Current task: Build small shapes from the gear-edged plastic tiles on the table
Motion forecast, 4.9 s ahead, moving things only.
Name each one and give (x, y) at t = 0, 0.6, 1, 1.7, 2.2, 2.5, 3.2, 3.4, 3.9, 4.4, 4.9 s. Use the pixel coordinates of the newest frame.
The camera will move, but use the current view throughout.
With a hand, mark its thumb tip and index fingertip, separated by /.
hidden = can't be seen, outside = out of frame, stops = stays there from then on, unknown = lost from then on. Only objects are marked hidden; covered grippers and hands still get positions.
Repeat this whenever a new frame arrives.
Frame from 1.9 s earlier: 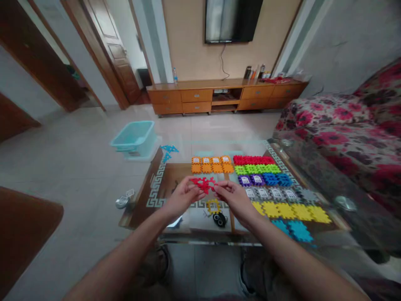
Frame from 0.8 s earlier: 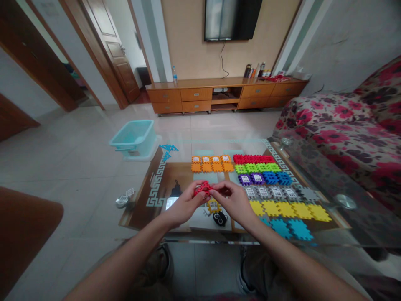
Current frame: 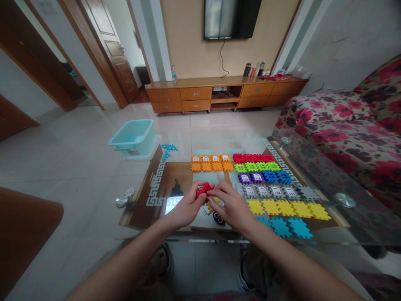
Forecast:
red triangular tiles: (204, 188) (209, 189) (209, 189) (208, 191) (209, 191) (212, 189) (226, 179) stops
right hand: (211, 199)/(205, 195) (213, 194)/(209, 194) (213, 195)/(210, 195) (211, 196)/(209, 194) (212, 197)/(210, 196) (216, 193)/(215, 194) (230, 180)/(231, 181) (230, 178)/(231, 178) stops

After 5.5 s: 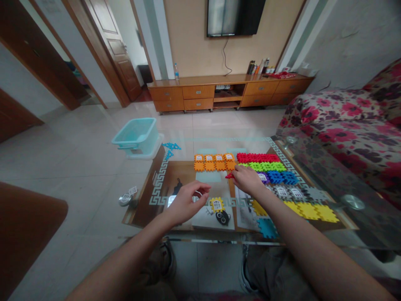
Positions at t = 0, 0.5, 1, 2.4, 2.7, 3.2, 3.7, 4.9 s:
left hand: (208, 195)/(211, 190) (207, 196)/(211, 191) (208, 196)/(212, 191) (208, 197)/(212, 191) (208, 197)/(212, 192) (209, 198)/(212, 192) (207, 197)/(211, 191) (176, 159)/(174, 149)
right hand: (233, 176)/(235, 176) (234, 176)/(235, 177) (234, 176)/(235, 176) (235, 177)/(234, 176) (234, 178)/(233, 176) (234, 177)/(234, 176) (243, 176)/(239, 173) (235, 179)/(238, 181)

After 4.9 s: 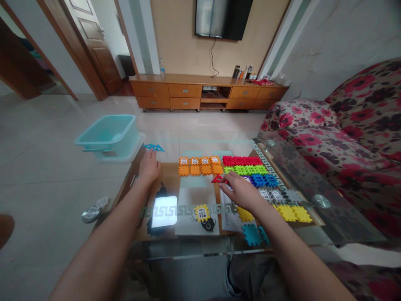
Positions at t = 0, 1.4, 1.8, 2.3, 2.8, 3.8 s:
light blue triangular tile: hidden hidden (168, 195) (168, 211) stops
light blue triangular tile: hidden hidden (165, 191) (171, 203) stops
right hand: (220, 184)/(223, 185) (215, 187)/(218, 188) (215, 193)/(218, 193) (211, 202)/(214, 202) stops

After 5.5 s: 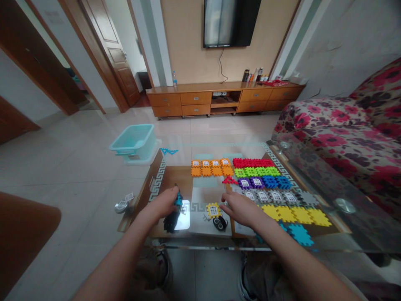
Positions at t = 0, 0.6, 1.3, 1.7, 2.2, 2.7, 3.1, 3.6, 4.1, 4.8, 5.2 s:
light blue triangular tile: (179, 201) (201, 203) (204, 201) (211, 194) (219, 190) (208, 199) (207, 203) (207, 200) (206, 190) (207, 185) (208, 184)
light blue triangular tile: (179, 196) (187, 193) (188, 192) (190, 192) (201, 193) (206, 200) (205, 205) (206, 202) (204, 192) (204, 187) (206, 186)
left hand: (175, 209)/(180, 197) (203, 199)/(192, 199) (199, 195)/(197, 197) (200, 193)/(199, 191) (201, 191)/(202, 191) (206, 202)/(211, 198) (207, 200)/(212, 200) (210, 201)/(213, 200) (203, 193)/(199, 186) (204, 194)/(203, 185) (200, 192)/(200, 188)
right hand: (222, 205)/(224, 204) (212, 205)/(212, 205) (210, 198)/(213, 199) (215, 191)/(219, 187) (218, 191)/(215, 181) (215, 195)/(211, 193) (213, 199)/(208, 196) (212, 197)/(208, 189) (215, 194)/(213, 192) (218, 190)/(214, 188) (218, 189)/(215, 188)

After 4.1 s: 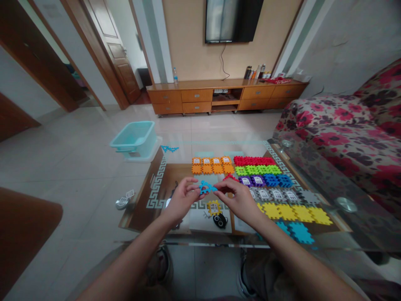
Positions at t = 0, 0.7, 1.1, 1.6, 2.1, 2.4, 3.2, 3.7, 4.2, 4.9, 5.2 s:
light blue triangular tile: (207, 187) (209, 183) (209, 182) (209, 182) (208, 188) (209, 192) (210, 193) (211, 194) (221, 192) (229, 189) (229, 189)
light blue triangular tile: (205, 190) (205, 185) (207, 184) (207, 184) (207, 190) (209, 193) (210, 194) (211, 195) (221, 193) (229, 190) (229, 190)
left hand: (204, 190)/(200, 184) (205, 192)/(204, 182) (201, 189)/(201, 186) (201, 189)/(201, 186) (202, 194)/(204, 191) (203, 197)/(206, 194) (206, 199)/(209, 196) (207, 200)/(210, 197) (208, 201)/(207, 193) stops
right hand: (216, 192)/(214, 189) (219, 188)/(215, 186) (219, 186)/(216, 186) (219, 188)/(215, 185) (217, 194)/(214, 192) (215, 199)/(212, 197) (214, 200)/(212, 199) (214, 201)/(213, 201) (226, 197)/(224, 198) (233, 192)/(233, 193) (234, 191)/(232, 192)

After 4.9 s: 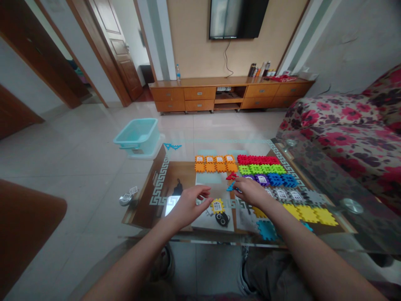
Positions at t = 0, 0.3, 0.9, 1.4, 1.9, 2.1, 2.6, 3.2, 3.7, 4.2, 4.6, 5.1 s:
left hand: (212, 200)/(211, 190) (212, 200)/(212, 191) (212, 200)/(213, 192) (212, 200)/(213, 193) (212, 201)/(213, 194) (212, 202)/(214, 194) (211, 202)/(214, 195) (211, 203)/(214, 195) (211, 203)/(214, 196) (211, 204)/(214, 196) (211, 204)/(214, 196) (202, 191)/(205, 186)
right hand: (236, 191)/(235, 192) (237, 190)/(235, 191) (236, 190)/(235, 190) (236, 190)/(236, 190) (237, 190)/(235, 189) (236, 190)/(235, 189) (236, 191)/(235, 189) (237, 190)/(235, 189) (236, 190)/(235, 189) (236, 190)/(235, 189) (237, 190)/(235, 188) (250, 179)/(247, 180)

